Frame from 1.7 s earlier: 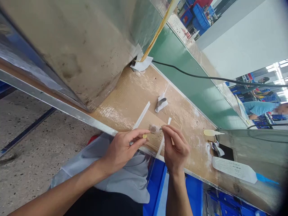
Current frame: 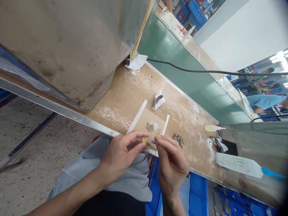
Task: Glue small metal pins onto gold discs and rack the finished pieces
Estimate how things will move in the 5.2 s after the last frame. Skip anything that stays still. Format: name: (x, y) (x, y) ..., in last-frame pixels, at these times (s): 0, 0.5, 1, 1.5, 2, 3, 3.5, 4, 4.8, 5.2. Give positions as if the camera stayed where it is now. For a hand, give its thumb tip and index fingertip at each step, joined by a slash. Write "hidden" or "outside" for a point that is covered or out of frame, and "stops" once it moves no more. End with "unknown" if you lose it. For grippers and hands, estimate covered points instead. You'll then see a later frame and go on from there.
gold disc: (144, 140) (146, 143) (147, 144) (147, 146) (148, 146) (150, 149) (159, 155) (180, 181) (181, 184) hidden
small blue and gold metal pin: (153, 142) (151, 143) (150, 144) (149, 144) (149, 147) (150, 156) (159, 162) hidden hidden hidden
left hand: (147, 143)/(150, 136) (147, 146)/(153, 137) (147, 147)/(153, 139) (147, 148)/(152, 142) (146, 148)/(153, 143) (147, 151)/(150, 153) (153, 156)/(152, 155) (180, 183)/(171, 177) (189, 191)/(178, 191) (179, 184)/(168, 185)
right hand: (159, 145)/(157, 143) (155, 146)/(154, 143) (155, 147)/(153, 144) (155, 149)/(152, 147) (152, 154)/(151, 152) (154, 152)/(153, 150) (164, 157)/(166, 157) (186, 186)/(194, 182) (185, 187)/(175, 186) (197, 183)/(193, 184)

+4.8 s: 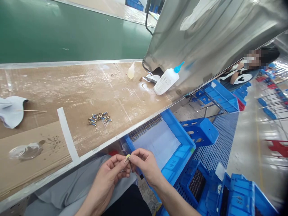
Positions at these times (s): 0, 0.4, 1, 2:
left hand: (131, 158)/(129, 165) (124, 161)/(124, 166) (118, 160)/(120, 163) (118, 160)/(121, 164)
right hand: (130, 156)/(130, 160) (165, 122)/(164, 125) unknown

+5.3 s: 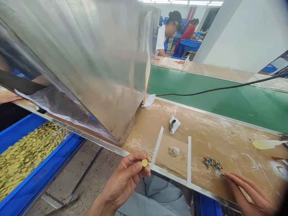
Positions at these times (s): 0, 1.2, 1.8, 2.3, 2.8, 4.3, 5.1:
gold disc: (144, 163) (163, 154) (163, 156) (164, 154) (165, 155) (170, 163) (172, 164)
small blue and gold metal pin: (223, 174) (178, 148) (177, 150) (180, 147) (179, 146) (174, 163) (174, 164)
left hand: (144, 162)/(145, 158) (164, 154)/(164, 152) (165, 156)/(165, 152) (165, 155)/(166, 152) (165, 155)/(166, 152) (172, 164)/(171, 159) (173, 168)/(172, 161)
right hand: (230, 181)/(225, 176) (186, 151)/(178, 149) (185, 152)/(177, 149) (187, 149)/(181, 147) (185, 147)/(179, 146) (180, 164)/(176, 163) (184, 171)/(175, 166)

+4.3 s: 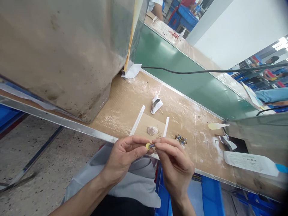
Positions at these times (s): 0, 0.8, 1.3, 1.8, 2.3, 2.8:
gold disc: (148, 146) (149, 147) (150, 149) (150, 150) (152, 150) (154, 155)
small blue and gold metal pin: (153, 146) (153, 147) (150, 153) (150, 154) (152, 158) (156, 162)
left hand: (150, 148)/(150, 142) (150, 151)/(151, 144) (150, 152)/(151, 150) (149, 152)/(148, 144) (150, 153)/(149, 145) (153, 157)/(155, 151)
right hand: (158, 147)/(155, 147) (160, 154)/(154, 151) (154, 162)/(148, 161) (153, 166)/(148, 165) (163, 157)/(163, 152) (160, 157)/(158, 157)

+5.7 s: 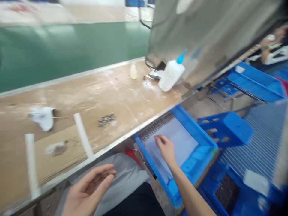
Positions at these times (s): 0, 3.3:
right hand: (155, 137)/(153, 140) (64, 150)/(59, 151)

